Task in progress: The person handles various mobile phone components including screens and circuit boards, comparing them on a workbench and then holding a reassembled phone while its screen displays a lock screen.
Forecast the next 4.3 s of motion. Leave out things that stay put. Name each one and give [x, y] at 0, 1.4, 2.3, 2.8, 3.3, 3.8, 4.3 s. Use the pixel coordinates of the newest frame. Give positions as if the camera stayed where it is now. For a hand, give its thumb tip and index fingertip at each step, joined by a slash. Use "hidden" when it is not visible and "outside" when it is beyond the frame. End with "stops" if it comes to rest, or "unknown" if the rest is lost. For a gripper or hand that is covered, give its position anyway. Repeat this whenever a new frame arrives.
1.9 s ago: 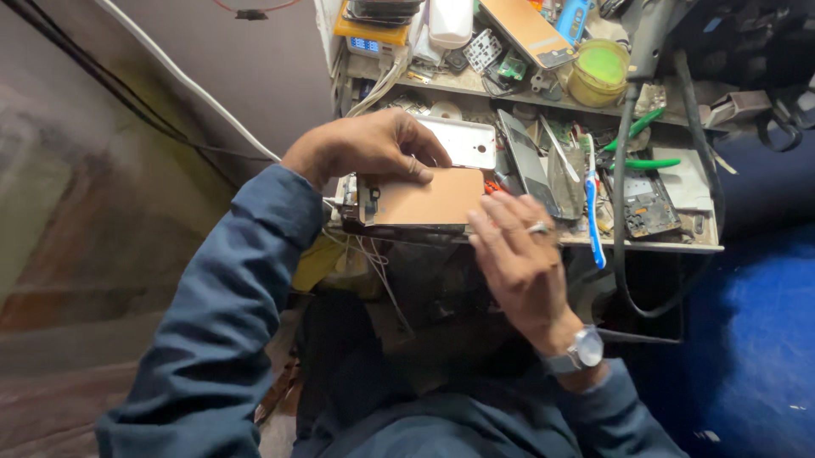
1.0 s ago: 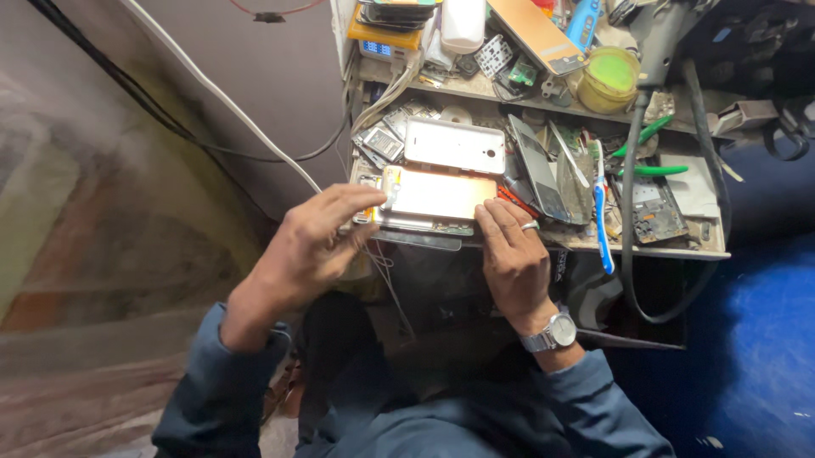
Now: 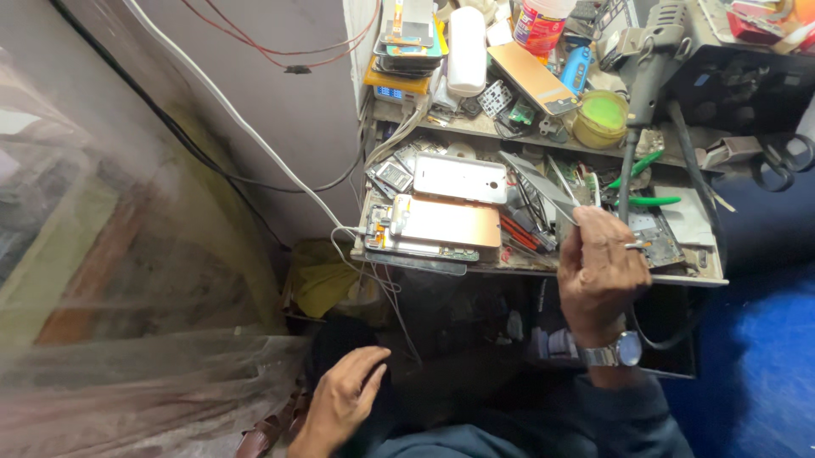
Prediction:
flat phone screen with dark front and silver back: [541, 188] [409, 32] stops
left hand: [382, 370]/[383, 351] [367, 397]/[370, 376] [374, 397]/[376, 380] [375, 397]/[377, 379] [373, 398]/[375, 381] [389, 406]/[390, 391] [378, 401]/[379, 386]
right hand: [574, 218]/[580, 206] [455, 87]/[451, 60] [532, 226]/[550, 225] [546, 218]/[555, 226] [539, 213]/[552, 223] [604, 229]/[611, 236] [599, 229]/[608, 232]

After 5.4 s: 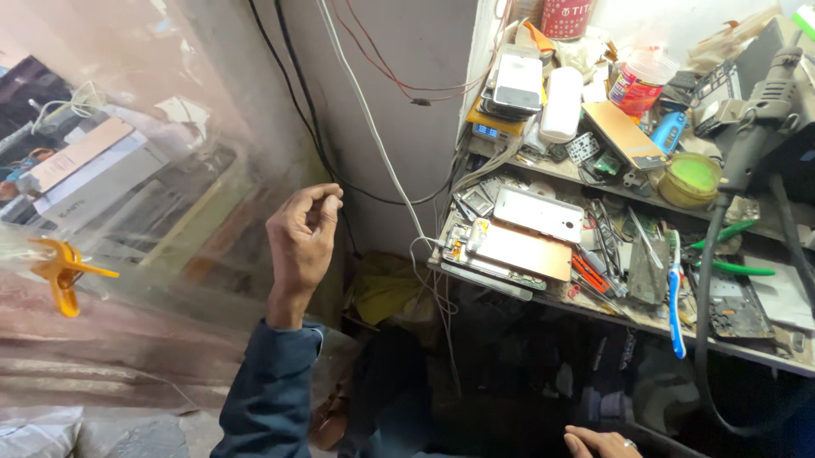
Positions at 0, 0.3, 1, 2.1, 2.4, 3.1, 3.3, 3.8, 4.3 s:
opened phone with copper-backed display panel: [521, 252] [521, 252] [521, 252] [506, 238] [503, 241] [503, 244] [508, 238] [537, 202] [541, 202]
left hand: [333, 194]/[334, 185] [342, 211]/[341, 202] [408, 265]/[406, 258] [467, 237]/[449, 235] [466, 236]/[447, 226] [468, 234]/[460, 226] [469, 226]/[461, 217] [506, 185]/[505, 182] [496, 233]/[485, 209]
right hand: [565, 433]/[570, 422] [555, 448]/[558, 436] [541, 415]/[542, 399] [527, 289]/[532, 267] [526, 293]/[532, 273] [522, 296]/[535, 267] [529, 285]/[542, 260] [558, 240]/[560, 221] [553, 241]/[560, 226]

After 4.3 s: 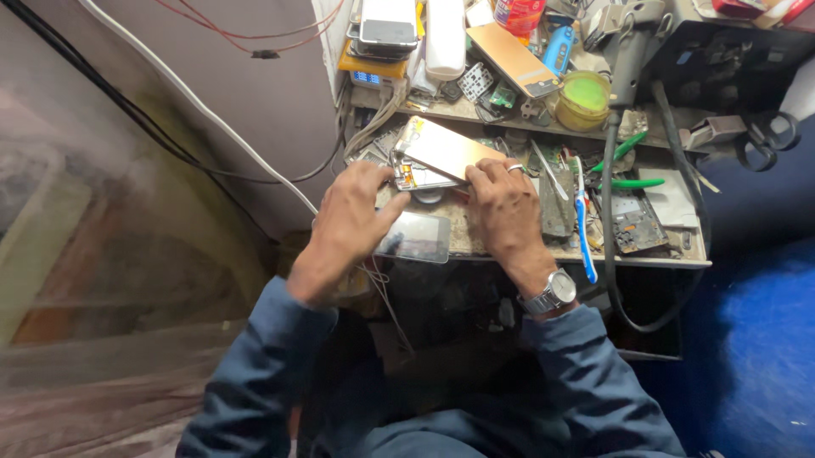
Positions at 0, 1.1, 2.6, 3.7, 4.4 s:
black smartphone: [414, 237] [396, 235] [351, 361] [369, 372] [368, 374]
white charging cable: [244, 142] [244, 142] [232, 224] [253, 239] [252, 242]
left hand: [404, 198]/[388, 173] [381, 253]/[396, 259] [377, 392]/[341, 333] [355, 409]/[327, 337] [353, 412]/[329, 338]
right hand: [466, 193]/[469, 175] [423, 273]/[420, 206] [379, 362]/[373, 365] [398, 349]/[388, 352] [398, 349]/[389, 354]

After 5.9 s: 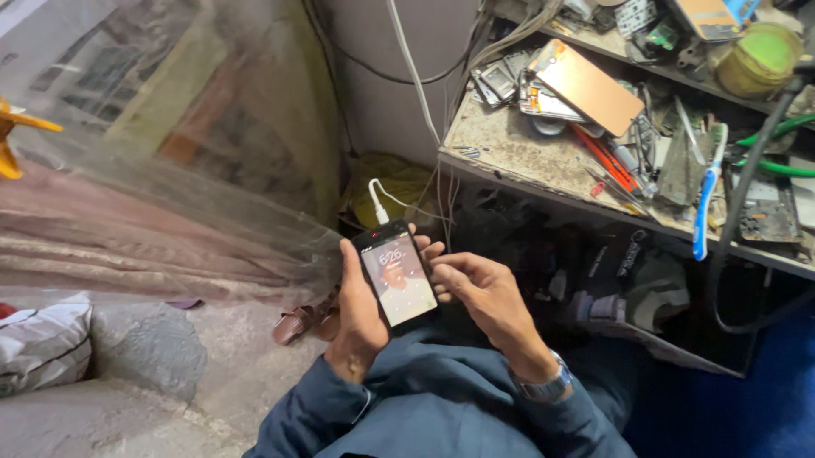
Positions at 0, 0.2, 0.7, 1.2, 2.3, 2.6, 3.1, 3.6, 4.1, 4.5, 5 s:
black smartphone: [397, 276] [405, 267] [414, 256] stops
left hand: [341, 242]/[411, 229] [349, 229]/[426, 224] [363, 222]/[433, 216] [368, 224]/[433, 216] [373, 225]/[437, 219] [376, 227]/[434, 222] stops
right hand: [440, 269]/[429, 267] [452, 284]/[445, 270] [436, 308]/[456, 269] [426, 311]/[448, 260] [425, 311]/[434, 262] [412, 315]/[416, 271] [428, 291]/[431, 252] [469, 294]/[469, 264] [434, 312]/[433, 279] [428, 312]/[428, 280] [425, 312]/[423, 279]

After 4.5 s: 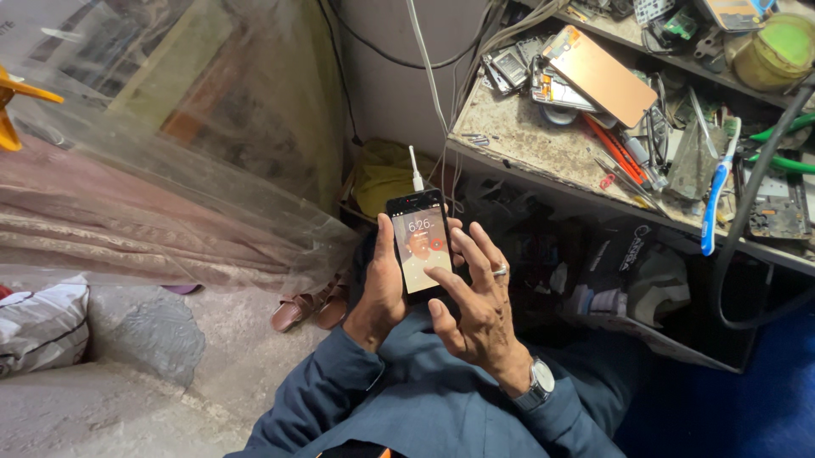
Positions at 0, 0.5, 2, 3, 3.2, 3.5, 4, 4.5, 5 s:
right hand: [431, 300]/[431, 268] [428, 300]/[427, 267] [445, 276]/[440, 244] [434, 299]/[427, 268] [424, 300]/[416, 267] [427, 307]/[419, 276] [448, 276]/[441, 247] [437, 291]/[426, 262] [448, 278]/[439, 246]

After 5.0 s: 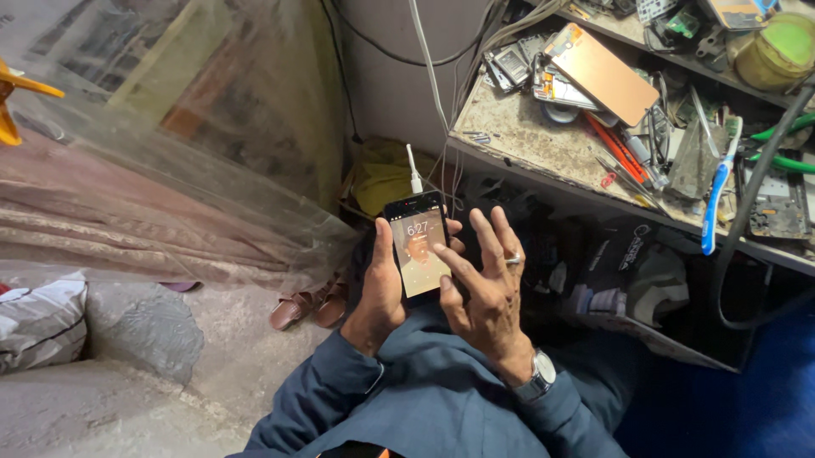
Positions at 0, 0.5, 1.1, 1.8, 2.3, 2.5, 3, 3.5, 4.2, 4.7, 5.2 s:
right hand: [447, 278]/[438, 245] [446, 284]/[439, 253] [443, 303]/[437, 281] [426, 301]/[415, 266] [422, 295]/[415, 252] [422, 295]/[413, 252] [426, 310]/[416, 278] [443, 279]/[436, 246] [442, 293]/[436, 259] [449, 294]/[455, 276] [436, 296]/[439, 280]

